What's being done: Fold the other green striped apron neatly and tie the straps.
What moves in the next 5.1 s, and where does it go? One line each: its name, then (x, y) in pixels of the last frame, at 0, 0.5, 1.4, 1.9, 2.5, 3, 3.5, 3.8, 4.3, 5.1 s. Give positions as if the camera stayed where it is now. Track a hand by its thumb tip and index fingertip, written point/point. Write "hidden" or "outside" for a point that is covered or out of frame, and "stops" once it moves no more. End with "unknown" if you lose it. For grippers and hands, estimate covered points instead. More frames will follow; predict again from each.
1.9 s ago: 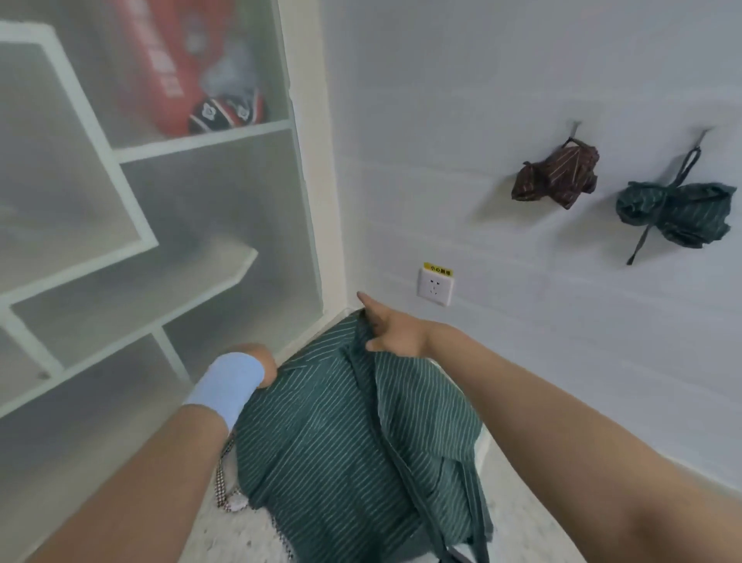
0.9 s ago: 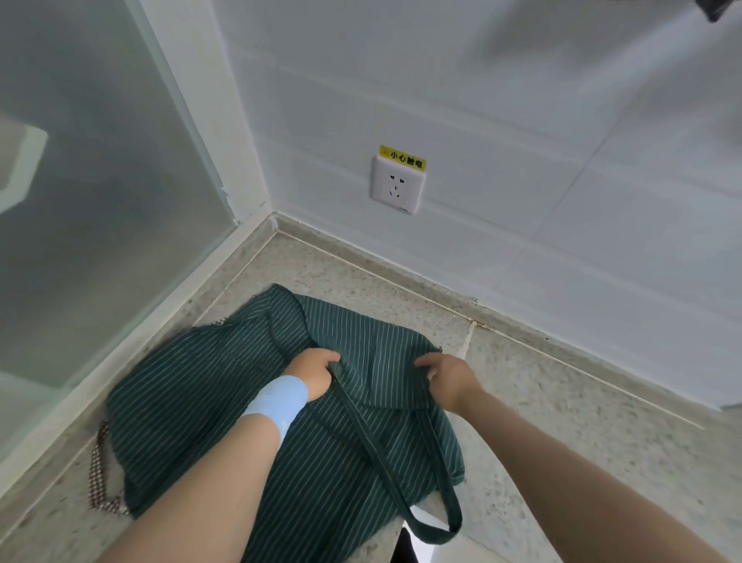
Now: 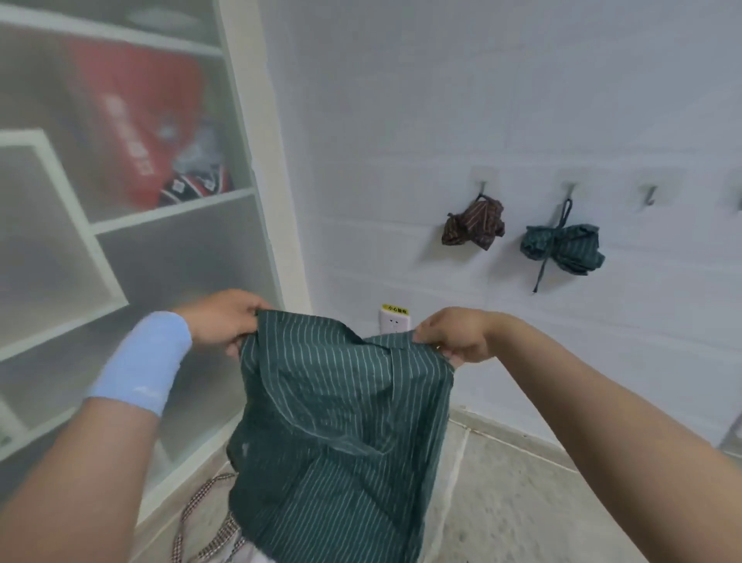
green striped apron: (339, 435) (359, 421) (376, 477) (384, 496) (374, 484) (379, 469) (377, 469) (381, 480) (386, 447) (380, 460)
left hand: (266, 326)/(273, 333) (269, 307)/(280, 311) (324, 415)/(327, 403) (334, 415)/(337, 410) (323, 422)/(332, 410) (319, 404)/(321, 392) (360, 496)/(358, 484) outside/(371, 547) (339, 462)/(342, 457) (343, 497)/(340, 496)
right hand: (414, 338)/(413, 350) (430, 304)/(437, 311) (409, 382)/(405, 369) (404, 428)/(399, 415) (396, 395)/(399, 410) (399, 395)/(397, 382) (392, 489)/(386, 467) outside/(428, 547) (427, 448)/(427, 441) (401, 497)/(389, 489)

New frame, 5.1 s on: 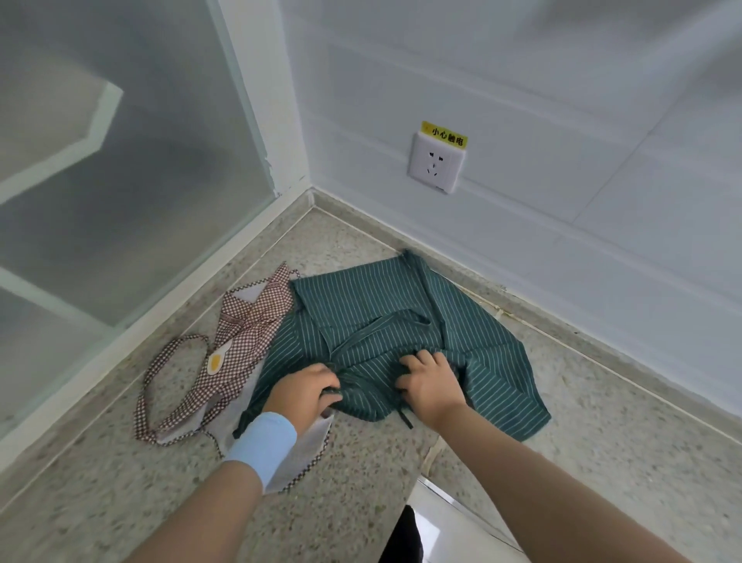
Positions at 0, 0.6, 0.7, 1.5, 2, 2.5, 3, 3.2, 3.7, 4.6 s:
green striped apron: (388, 348) (393, 428) (389, 436) (366, 419) (341, 416) (398, 408) (404, 425) (403, 429) (412, 432) (410, 430)
left hand: (339, 392)/(335, 387) (336, 479)/(341, 492) (329, 453)/(338, 462) (250, 395)/(268, 387) (253, 344)/(253, 334) (357, 342)/(363, 326) (300, 431)/(310, 411) (307, 455)/(314, 430) (333, 497)/(330, 473) (319, 504)/(336, 483)
right hand: (409, 391)/(395, 377) (412, 525)/(415, 525) (399, 485)/(395, 484) (308, 416)/(306, 397) (354, 322)/(359, 326) (420, 272)/(427, 261) (351, 456)/(365, 467) (361, 438)/(359, 442) (399, 494)/(417, 448) (389, 537)/(363, 486)

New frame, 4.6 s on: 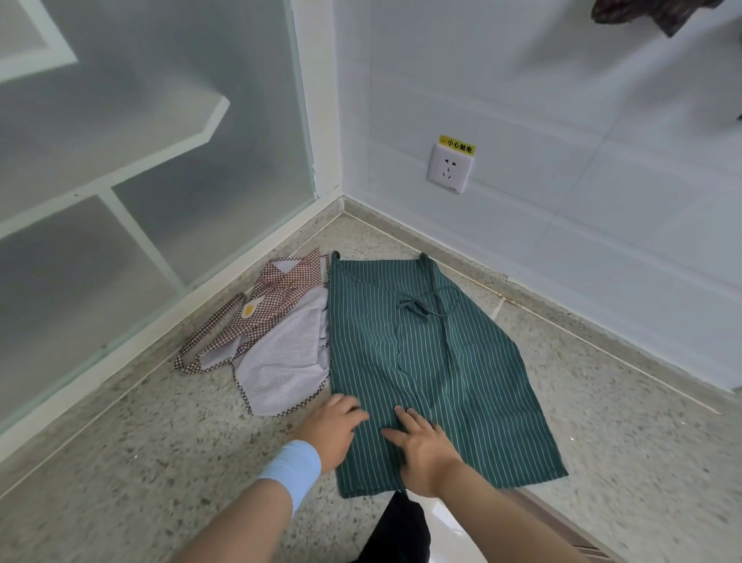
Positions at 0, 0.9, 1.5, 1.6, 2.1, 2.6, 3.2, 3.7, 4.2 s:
green striped apron: (427, 377) (398, 395) (417, 380) (418, 375) (414, 355) (404, 362) (411, 366) (415, 367) (416, 346)
left hand: (349, 432)/(363, 418) (354, 324)/(361, 312) (356, 357)/(353, 321) (376, 324)/(368, 304) (390, 254)/(389, 255) (349, 277)/(357, 273) (360, 306)/(349, 279) (355, 368)/(353, 360) (359, 352)/(363, 332)
right hand: (408, 464)/(385, 425) (393, 328)/(400, 315) (446, 284)/(451, 282) (436, 272)/(449, 271) (403, 252)/(403, 213) (414, 310)/(414, 308) (392, 324)/(393, 307) (403, 357)/(419, 368) (405, 363)/(422, 343)

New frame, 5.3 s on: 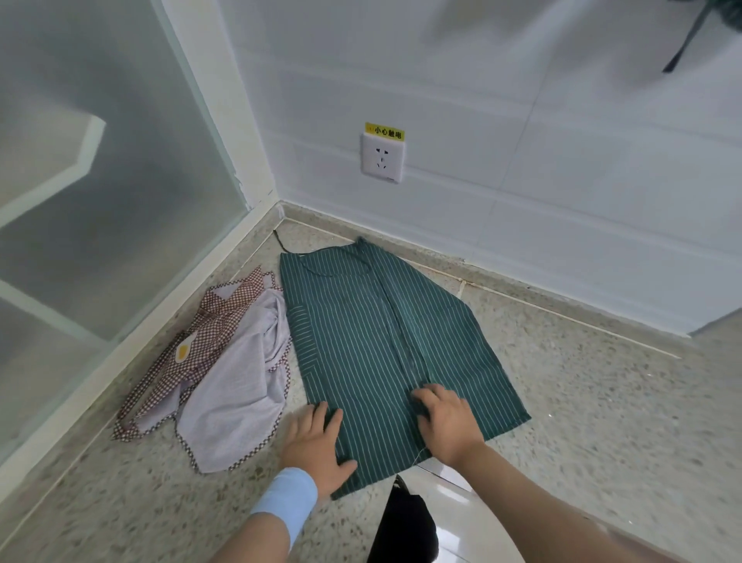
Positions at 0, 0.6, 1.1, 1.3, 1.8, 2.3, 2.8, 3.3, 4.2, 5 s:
green striped apron: (388, 360) (389, 353) (361, 364) (348, 377) (352, 387) (352, 391) (356, 390) (352, 395) (345, 394) (345, 385)
left hand: (355, 456)/(340, 404) (428, 416)/(428, 392) (365, 388)/(354, 380) (327, 427)/(324, 425) (345, 419)/(330, 400) (325, 477)/(314, 487) (367, 390)/(365, 351) (363, 402)/(353, 359) (352, 332)/(353, 340) (323, 377)/(332, 345)
right hand: (422, 412)/(414, 388) (489, 400)/(504, 366) (355, 413)/(349, 415) (377, 409)/(366, 394) (393, 412)/(378, 392) (386, 418)/(369, 383) (404, 340)/(399, 304) (403, 337)/(408, 346) (342, 317)/(330, 299) (357, 347)/(350, 314)

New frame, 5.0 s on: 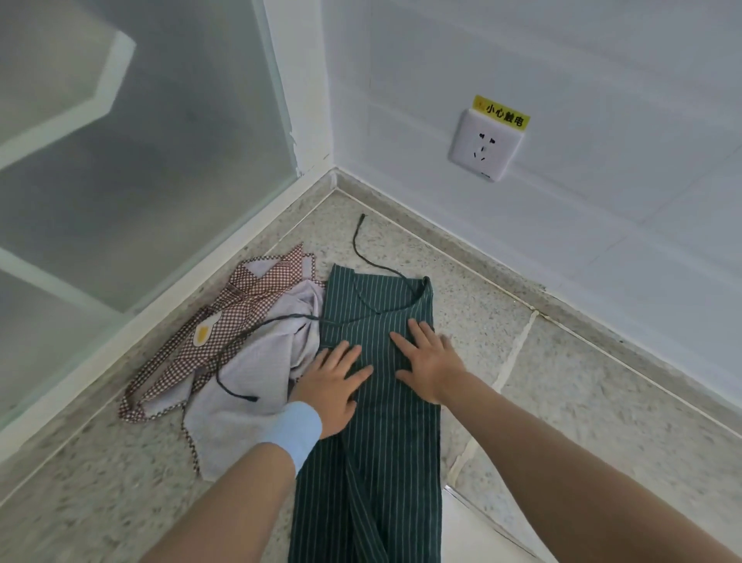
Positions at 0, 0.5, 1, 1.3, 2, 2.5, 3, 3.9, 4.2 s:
green striped apron: (377, 412) (371, 435) (373, 453) (377, 473) (380, 504) (409, 466) (415, 407) stops
left hand: (354, 398)/(369, 361) (359, 484)/(366, 478) outside/(361, 531) outside/(385, 531) outside (380, 412)/(389, 404) (395, 403)/(400, 380) (433, 370)/(429, 324) (433, 380)/(424, 328)
right hand: (398, 370)/(396, 327) (403, 447)/(397, 400) (451, 515)/(440, 494) outside/(432, 560) (431, 556)/(450, 550) (466, 419)/(461, 425) (460, 375)/(458, 378) (446, 318)/(450, 323) (433, 318)/(438, 326)

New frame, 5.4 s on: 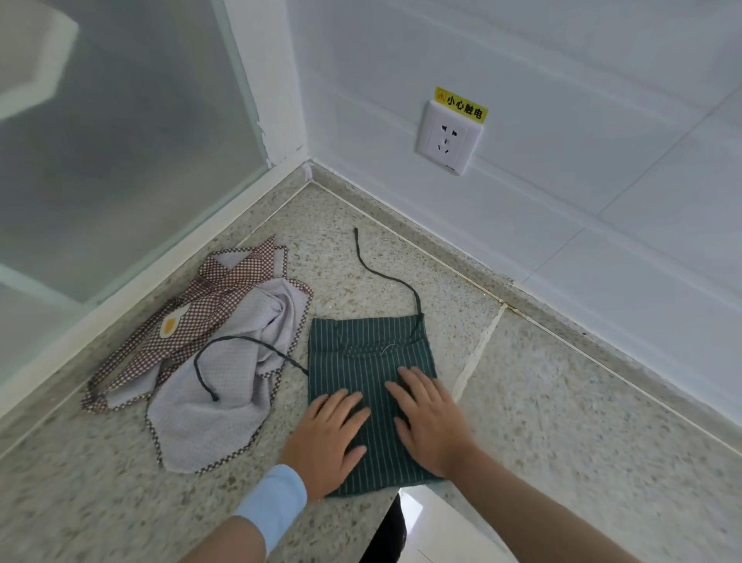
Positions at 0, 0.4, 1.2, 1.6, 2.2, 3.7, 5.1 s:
green striped apron: (373, 400) (371, 426) (376, 445) (373, 428) (362, 432) (368, 417) (374, 386)
left hand: (363, 450)/(361, 419) (354, 543)/(351, 463) (338, 423)/(335, 415) (369, 428)/(377, 396) (339, 430)/(332, 388) (344, 455)/(354, 433) (354, 423)/(357, 385)
right hand: (399, 416)/(394, 383) (392, 518)/(392, 446) (416, 409)/(421, 400) (405, 388)/(412, 367) (386, 420)/(391, 378) (395, 437)/(387, 424) (399, 406)/(388, 381)

